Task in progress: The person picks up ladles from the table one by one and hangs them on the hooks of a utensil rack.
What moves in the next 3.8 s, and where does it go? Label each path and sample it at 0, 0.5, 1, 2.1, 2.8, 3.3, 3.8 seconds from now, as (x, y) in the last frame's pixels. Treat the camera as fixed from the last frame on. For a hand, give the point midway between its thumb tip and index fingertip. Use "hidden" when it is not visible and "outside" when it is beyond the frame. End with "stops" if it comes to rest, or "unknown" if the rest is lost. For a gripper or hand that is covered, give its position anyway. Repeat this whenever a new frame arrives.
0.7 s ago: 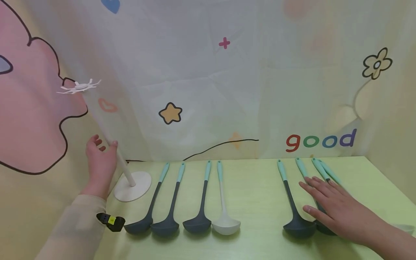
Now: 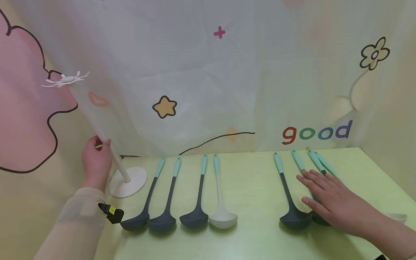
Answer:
white utensil rack: (102, 137) (92, 134) (104, 121) (202, 115) (240, 123) (244, 128) (248, 128)
left hand: (113, 136) (106, 135) (117, 124) (209, 116) (244, 127) (248, 133) (250, 135)
right hand: (295, 186) (297, 186) (298, 188) (303, 192) (310, 193) (310, 195) (307, 194)

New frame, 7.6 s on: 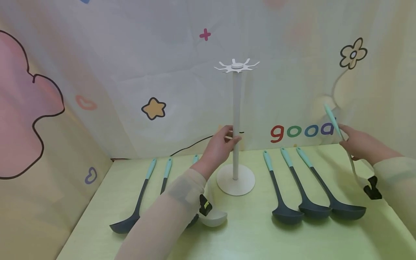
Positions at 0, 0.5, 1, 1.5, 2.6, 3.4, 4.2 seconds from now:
white ladle with mint handle: hidden (317, 130) (291, 114) (279, 118) (264, 120) (252, 118) (248, 118)

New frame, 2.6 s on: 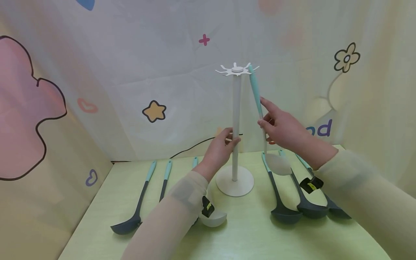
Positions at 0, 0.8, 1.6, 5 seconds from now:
white ladle with mint handle: (262, 121) (250, 120) (246, 120) (246, 120)
dark ladle with mint handle: (311, 172) hidden hidden (320, 166)
right hand: (256, 111) (246, 121) (257, 129) (310, 151)

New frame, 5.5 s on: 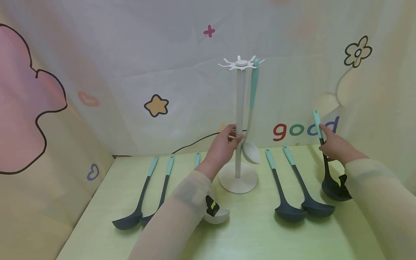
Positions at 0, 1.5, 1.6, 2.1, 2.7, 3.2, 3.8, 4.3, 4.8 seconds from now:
dark ladle with mint handle: (324, 154) (287, 121) (285, 123) (278, 129) (268, 129) (256, 128) (253, 125) (256, 122) (256, 122)
right hand: (315, 135) (279, 103) (276, 105) (268, 112) (260, 112) (253, 113) (251, 115) (256, 116) (266, 120)

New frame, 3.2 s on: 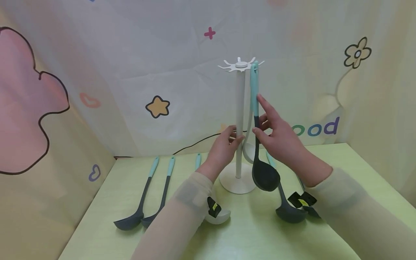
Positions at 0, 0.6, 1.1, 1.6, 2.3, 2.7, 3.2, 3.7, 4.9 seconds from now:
dark ladle with mint handle: (300, 183) (300, 183) (300, 183) (300, 183) (300, 183) (300, 183) (300, 183) (302, 182) (306, 157)
right hand: (253, 114) (252, 115) (256, 117) (266, 120) (279, 134) (285, 144) (288, 157) (290, 166) (296, 140)

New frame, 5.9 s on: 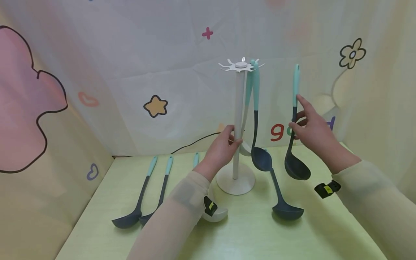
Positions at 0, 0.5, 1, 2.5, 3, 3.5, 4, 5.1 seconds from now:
dark ladle with mint handle: (294, 121) (284, 121) (273, 132) (253, 130) (249, 128) stops
right hand: (288, 110) (278, 111) (266, 122) (248, 123) (251, 127) (256, 128) (267, 134) (268, 163)

